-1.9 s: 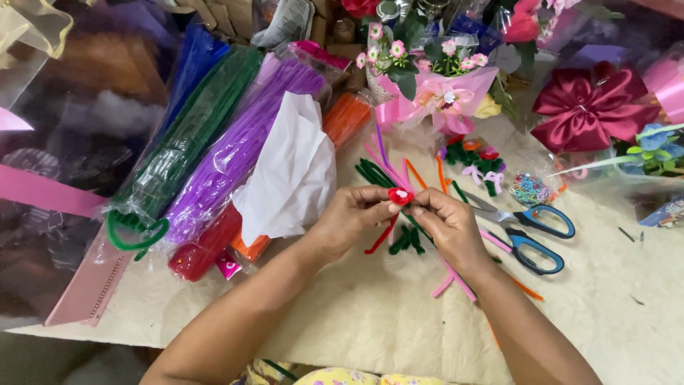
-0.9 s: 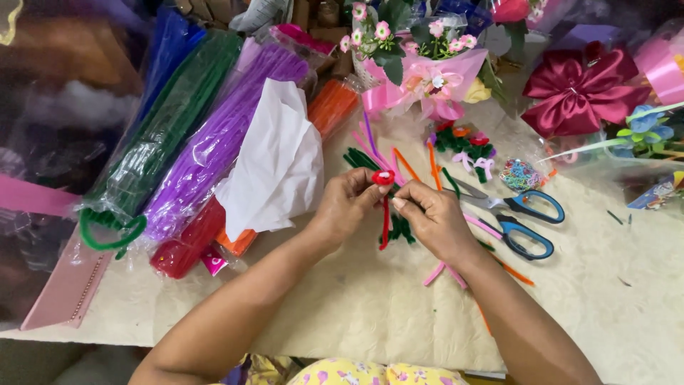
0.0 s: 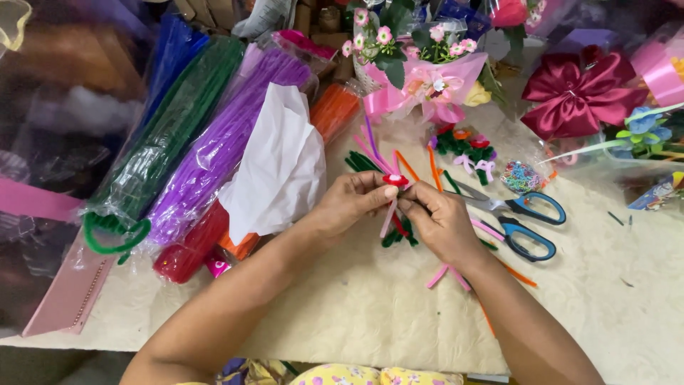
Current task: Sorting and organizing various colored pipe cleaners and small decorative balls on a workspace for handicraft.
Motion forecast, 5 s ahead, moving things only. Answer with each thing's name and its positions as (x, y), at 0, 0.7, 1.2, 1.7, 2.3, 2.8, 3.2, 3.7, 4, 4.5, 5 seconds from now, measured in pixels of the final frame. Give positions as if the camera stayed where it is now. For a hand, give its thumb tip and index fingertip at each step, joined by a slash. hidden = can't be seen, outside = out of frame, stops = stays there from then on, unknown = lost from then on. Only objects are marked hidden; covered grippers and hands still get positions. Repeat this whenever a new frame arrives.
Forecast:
red pipe cleaner flower with stem: (395, 183) (398, 184) (395, 184) (373, 164) (408, 164) (427, 146) (428, 146) (429, 146) (427, 147) (421, 139) (424, 143)
small green pipe cleaner leaf piece: (408, 232) (408, 232) (408, 232) (405, 226) (414, 184) (426, 163) (427, 161) (425, 163) (423, 161) (416, 152) (415, 155)
left hand: (399, 194)/(395, 191) (389, 196)/(391, 190) (387, 198)/(386, 202) (372, 181)/(373, 179) (398, 178)/(405, 173) (412, 162)/(422, 153) (418, 160)/(422, 147) (416, 164)/(418, 151) (424, 173)/(421, 153) (407, 157)/(408, 144) (401, 156)/(406, 154)
right hand: (403, 203)/(402, 211) (404, 200)/(406, 211) (407, 204)/(407, 196) (413, 234)/(409, 222) (426, 185)/(428, 180) (441, 157)/(442, 155) (446, 152)/(448, 153) (437, 157)/(439, 156) (435, 157)/(435, 157) (425, 169)/(421, 166) (422, 176)/(418, 176)

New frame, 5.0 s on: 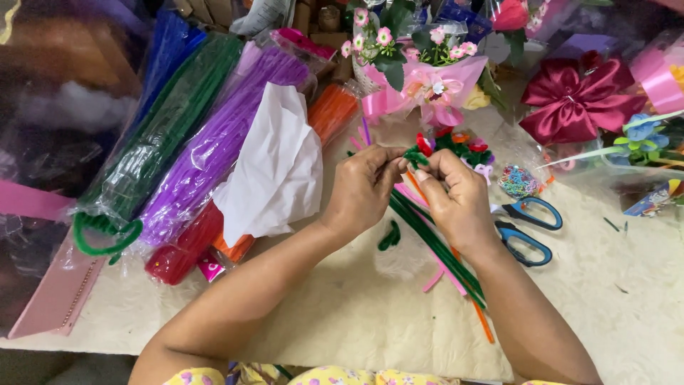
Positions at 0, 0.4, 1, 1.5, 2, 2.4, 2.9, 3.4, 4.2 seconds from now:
red pipe cleaner flower with stem: (423, 145) (423, 146) (431, 147) (414, 141) (412, 153) (455, 202) (417, 157) (414, 167) (429, 163)
small green pipe cleaner leaf piece: (415, 157) (414, 156) (422, 159) (410, 153) (406, 163) (441, 200) (404, 152) (407, 161) (418, 164)
left hand: (401, 158)/(405, 156) (399, 154)/(400, 157) (409, 161)/(409, 162) (396, 153)/(395, 145) (398, 162)/(395, 162) (427, 200)/(425, 207) (391, 150)/(391, 163) (394, 161)/(397, 162) (409, 167)/(409, 177)
right hand: (421, 178)/(417, 178) (414, 178)/(412, 175) (436, 158)/(428, 169) (421, 168)/(424, 172) (414, 190)/(415, 197) (446, 179)/(447, 195) (403, 178)/(405, 199) (413, 194)/(412, 200) (427, 181)/(418, 187)

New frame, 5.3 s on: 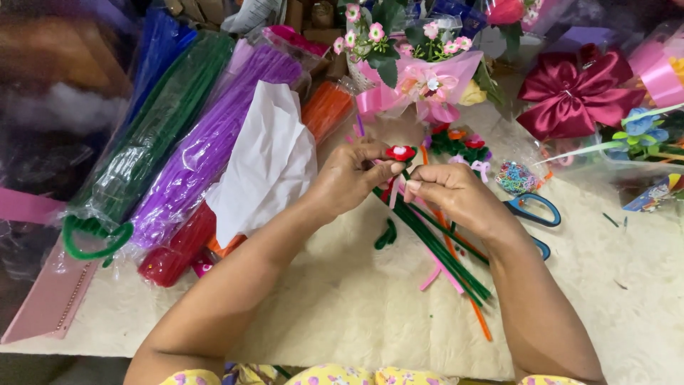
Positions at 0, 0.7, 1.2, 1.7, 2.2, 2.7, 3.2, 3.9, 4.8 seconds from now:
small green pipe cleaner leaf piece: (407, 161) (394, 151) (395, 153) (401, 158) (400, 157) (404, 147) (400, 159) (391, 149) (411, 156)
right hand: (411, 186)/(409, 204) (401, 181)/(398, 194) (410, 174)/(403, 187) (402, 179)/(394, 190) (412, 176)/(404, 191) (402, 177)/(394, 193) (404, 177)/(398, 195) (412, 173)/(403, 185) (410, 176)/(402, 193)

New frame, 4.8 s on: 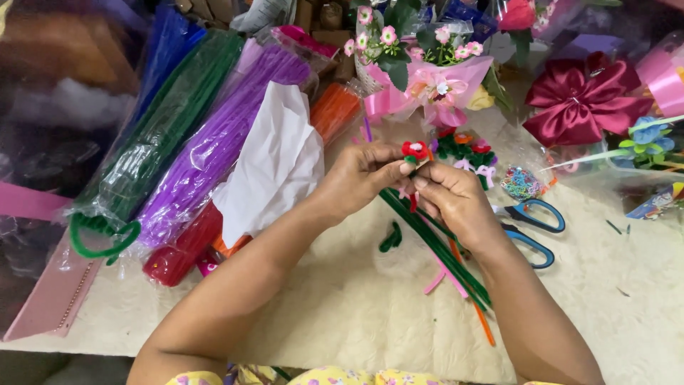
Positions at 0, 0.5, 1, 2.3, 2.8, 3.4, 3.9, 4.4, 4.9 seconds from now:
red pipe cleaner flower with stem: (415, 153) (404, 150) (403, 156) (414, 149) (415, 148) (412, 145) (394, 160) (394, 165) (399, 168)
small green pipe cleaner leaf piece: (417, 160) (412, 155) (415, 152) (416, 156) (412, 155) (410, 153) (393, 169) (392, 175) (400, 179)
left hand: (409, 167)/(412, 159) (407, 168)/(402, 161) (417, 168)/(413, 164) (410, 160)/(411, 160) (418, 165)/(420, 159) (410, 164)/(413, 162) (396, 178)/(402, 174) (390, 185)/(390, 177) (394, 185)/(402, 181)
right hand: (415, 180)/(407, 197) (417, 181)/(410, 189) (412, 181)/(402, 188) (417, 179)/(409, 175) (420, 178)/(411, 188) (414, 173)/(407, 180) (417, 186)/(413, 192) (407, 190)/(403, 198) (414, 189)/(409, 200)

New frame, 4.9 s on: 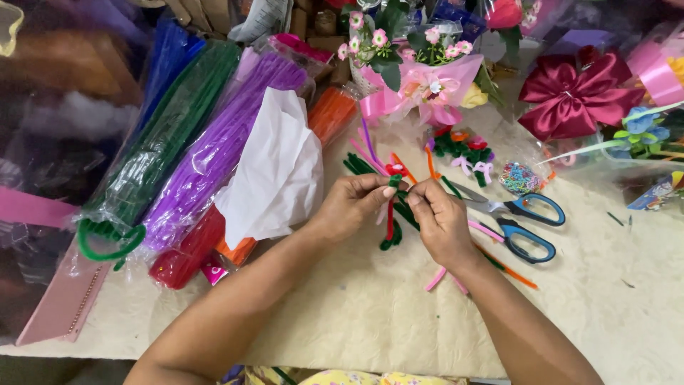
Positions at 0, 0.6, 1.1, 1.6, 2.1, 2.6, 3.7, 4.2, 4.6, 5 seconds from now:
left hand: (391, 189)/(399, 184) (398, 196)/(393, 191) (390, 191)/(392, 195) (393, 195)/(392, 197) (394, 195)/(389, 196) (397, 200)/(399, 196) (393, 195)/(396, 195) (391, 197)/(389, 193) (394, 197)/(400, 188) (390, 200)/(394, 194)
right hand: (411, 193)/(406, 203) (402, 202)/(397, 213) (400, 205)/(398, 210) (399, 208)/(398, 214) (403, 209)/(401, 211) (404, 206)/(402, 211) (406, 204)/(403, 212) (399, 208)/(396, 217) (405, 205)/(400, 214) (406, 205)/(401, 212)

